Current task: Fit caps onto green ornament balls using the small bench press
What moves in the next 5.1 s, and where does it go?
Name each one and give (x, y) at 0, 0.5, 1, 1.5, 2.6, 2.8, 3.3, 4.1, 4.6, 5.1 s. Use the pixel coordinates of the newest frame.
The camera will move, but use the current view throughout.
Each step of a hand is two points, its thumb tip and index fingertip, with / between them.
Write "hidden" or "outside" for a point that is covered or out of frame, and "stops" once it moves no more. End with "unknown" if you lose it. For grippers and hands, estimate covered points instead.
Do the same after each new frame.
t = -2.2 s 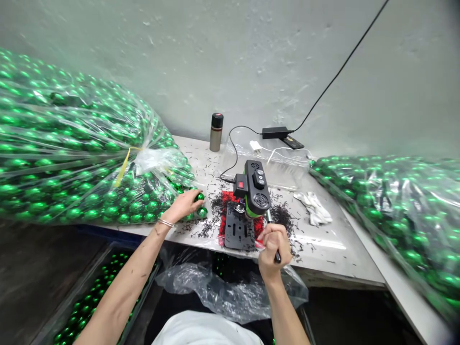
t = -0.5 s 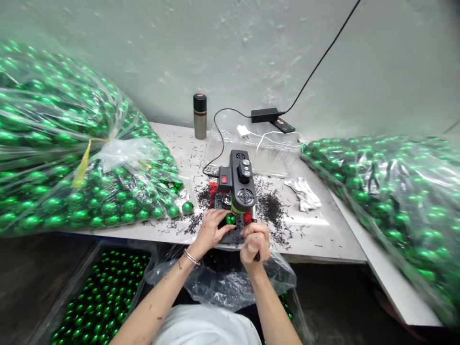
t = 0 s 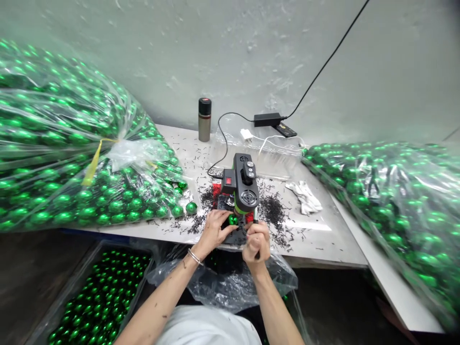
green ornament ball: (233, 220) (215, 268) hidden hidden hidden hidden hidden hidden hidden hidden
green ornament ball: (191, 208) (191, 208) (192, 207) (208, 209) (230, 220) stops
left hand: (236, 224)/(234, 214) (209, 220)/(209, 207) (196, 211)/(194, 207) (206, 207)/(209, 199) (231, 224)/(232, 214) stops
right hand: (255, 238)/(246, 245) (263, 229)/(253, 244) (260, 231)/(252, 245) (259, 232)/(250, 244) (257, 234)/(249, 244) (256, 234)/(249, 244) (256, 235)/(249, 244) (254, 236)/(247, 244) (253, 238)/(246, 244) (257, 242)/(246, 246)

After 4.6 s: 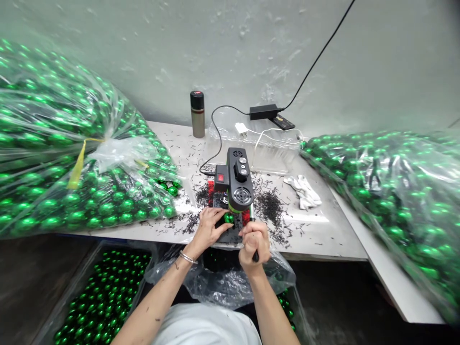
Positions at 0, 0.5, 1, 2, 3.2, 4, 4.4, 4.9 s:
green ornament ball: hidden hidden hidden (183, 189) (229, 218) (229, 218) (225, 226) hidden
black bench press lever: (254, 244) (253, 244) (267, 238) (259, 243) (253, 243) (247, 245) (269, 238) (261, 241)
left hand: (230, 223)/(230, 214) (231, 223)/(230, 213) (231, 223)/(228, 213) (189, 192)/(189, 185) (231, 222)/(229, 212) (231, 221)/(230, 211) (229, 232)/(226, 220) (179, 185)/(179, 184)
right hand: (248, 238)/(241, 244) (253, 241)/(242, 245) (259, 226)/(252, 241) (256, 229)/(248, 245) (249, 235)/(242, 243) (246, 238)/(239, 242) (263, 218)/(253, 231) (258, 224)/(247, 236)

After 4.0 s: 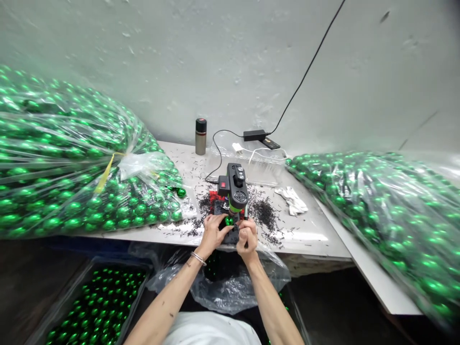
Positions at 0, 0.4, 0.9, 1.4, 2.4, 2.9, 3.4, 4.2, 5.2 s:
green ornament ball: (181, 193) (181, 193) (184, 194) (186, 195) (256, 276) hidden hidden hidden hidden
black bench press lever: (247, 237) (263, 222) (257, 227) (257, 226) (262, 218) stops
left hand: (231, 224)/(230, 216) (230, 233)/(227, 222) (185, 193)/(185, 192) (191, 199)/(186, 194) (228, 271)/(232, 254) (182, 215)/(185, 207) (165, 206)/(165, 200) (138, 197)/(113, 193) (181, 191)/(180, 185)
right hand: (245, 231)/(239, 237) (258, 208)/(251, 220) (254, 216)/(247, 227) (251, 217)/(246, 224) (255, 280)/(256, 270) (276, 302)/(280, 310) unknown

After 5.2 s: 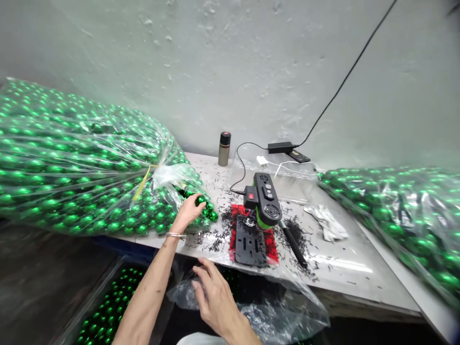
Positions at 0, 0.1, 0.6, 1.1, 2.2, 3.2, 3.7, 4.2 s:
green ornament ball: (201, 200) (200, 206) (228, 243) (238, 255) (204, 243) (179, 206) (163, 207) (168, 216)
left hand: (205, 203)/(204, 197) (205, 207)/(203, 200) (227, 240)/(228, 232) (240, 252)/(238, 247) (205, 241)/(207, 231) (188, 209)/(184, 199) (170, 207)/(164, 200) (175, 218)/(171, 209)
right hand: (198, 284)/(192, 268) (204, 284)/(197, 268) (237, 273)/(232, 258) (244, 266)/(243, 250) unknown

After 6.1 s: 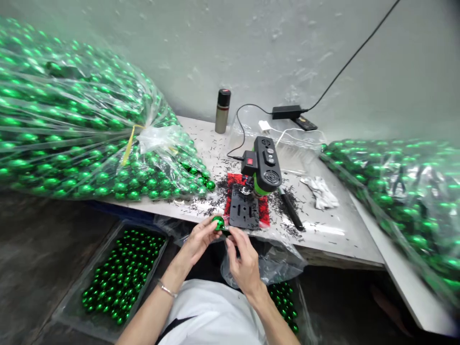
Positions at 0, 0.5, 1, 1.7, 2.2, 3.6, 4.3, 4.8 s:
green ornament ball: (218, 223) (229, 232) (225, 223) (238, 202) (245, 206) (248, 207) hidden hidden
black bench press lever: (292, 212) (292, 212) (292, 212) (292, 212) (292, 212) (270, 223) (286, 219) (284, 219)
clear plastic bag: (244, 259) (244, 259) (244, 259) (243, 252) (242, 257) (242, 257) (241, 258) (227, 263)
left hand: (219, 223)/(221, 215) (230, 235)/(231, 223) (225, 223)/(225, 216) (241, 206)/(239, 199) (247, 210)/(246, 201) (249, 212)/(249, 202) (241, 264)/(239, 239) (214, 293)/(202, 301)
right hand: (229, 243)/(224, 229) (237, 239)/(232, 238) (229, 247)/(222, 247) (223, 264)/(219, 264) (255, 254)/(250, 249) (267, 216)/(261, 222) (282, 203)/(272, 215) (280, 204)/(270, 216)

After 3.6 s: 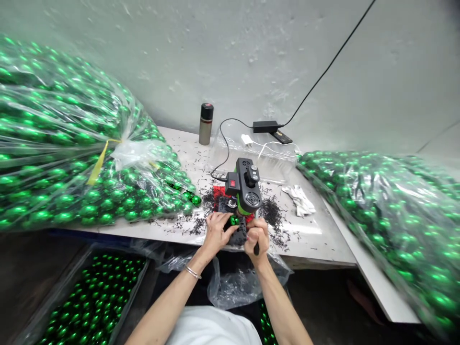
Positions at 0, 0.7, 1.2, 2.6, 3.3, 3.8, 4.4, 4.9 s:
green ornament ball: (196, 200) (196, 200) (196, 200) (201, 211) (228, 219) (233, 219) stops
black bench press lever: (257, 240) (271, 236) (269, 237) (269, 236) (280, 235) (278, 236) (261, 244) (262, 244)
clear plastic bag: (230, 275) (229, 275) (215, 284) (224, 281) stops
left hand: (236, 226)/(235, 216) (229, 282)/(226, 254) (202, 323)/(188, 335) (200, 209)/(204, 202) (231, 224)/(229, 215) (237, 223)/(235, 215) stops
right hand: (254, 232)/(248, 238) (267, 219)/(258, 232) (265, 221)/(256, 233) (263, 221)/(256, 229) (268, 230)/(266, 225) (269, 232)/(265, 230) (259, 240)/(250, 244) (260, 238)/(252, 245)

